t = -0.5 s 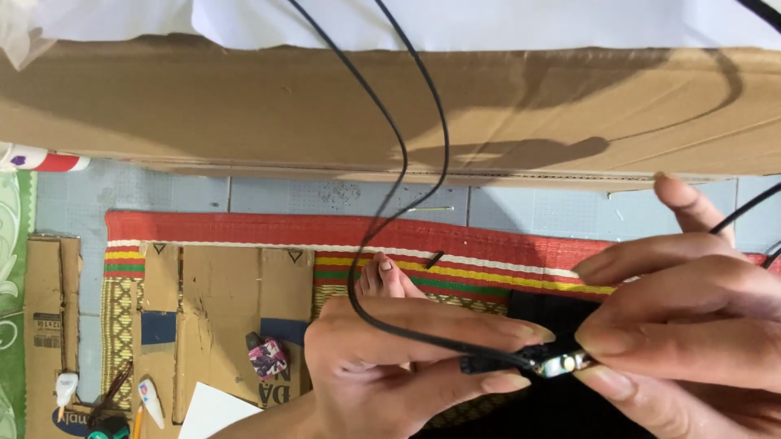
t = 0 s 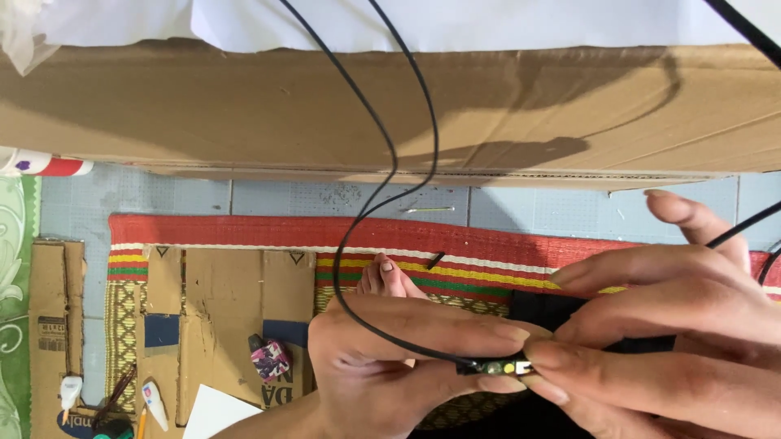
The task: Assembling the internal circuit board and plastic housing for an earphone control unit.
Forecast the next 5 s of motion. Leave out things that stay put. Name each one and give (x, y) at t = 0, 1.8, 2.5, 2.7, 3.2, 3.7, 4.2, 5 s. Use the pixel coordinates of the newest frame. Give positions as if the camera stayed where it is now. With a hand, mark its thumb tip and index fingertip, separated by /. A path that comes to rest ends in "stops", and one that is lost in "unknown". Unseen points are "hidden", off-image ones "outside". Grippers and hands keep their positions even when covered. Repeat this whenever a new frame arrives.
black earphone cable with small circuit board: (506, 367) (490, 344) (497, 327) (501, 332) (525, 343) (537, 342) (510, 329) (509, 297)
small black plastic control housing: (478, 366) (470, 347) (469, 326) (477, 327) (481, 326) (485, 325) (489, 325) (478, 292)
left hand: (504, 379)/(503, 348) (493, 361)/(487, 331) (481, 350)/(480, 284) (468, 344)/(480, 298) (495, 354)/(526, 323) (513, 350)/(541, 318) (525, 350)/(516, 318) (499, 310)/(502, 288)
right hand: (525, 384)/(550, 381) (505, 337)/(513, 357) (493, 350)/(520, 320) (506, 361)/(554, 308) (542, 387)/(542, 325) (552, 358)/(554, 337) (536, 346)/(543, 329) (534, 322)/(553, 304)

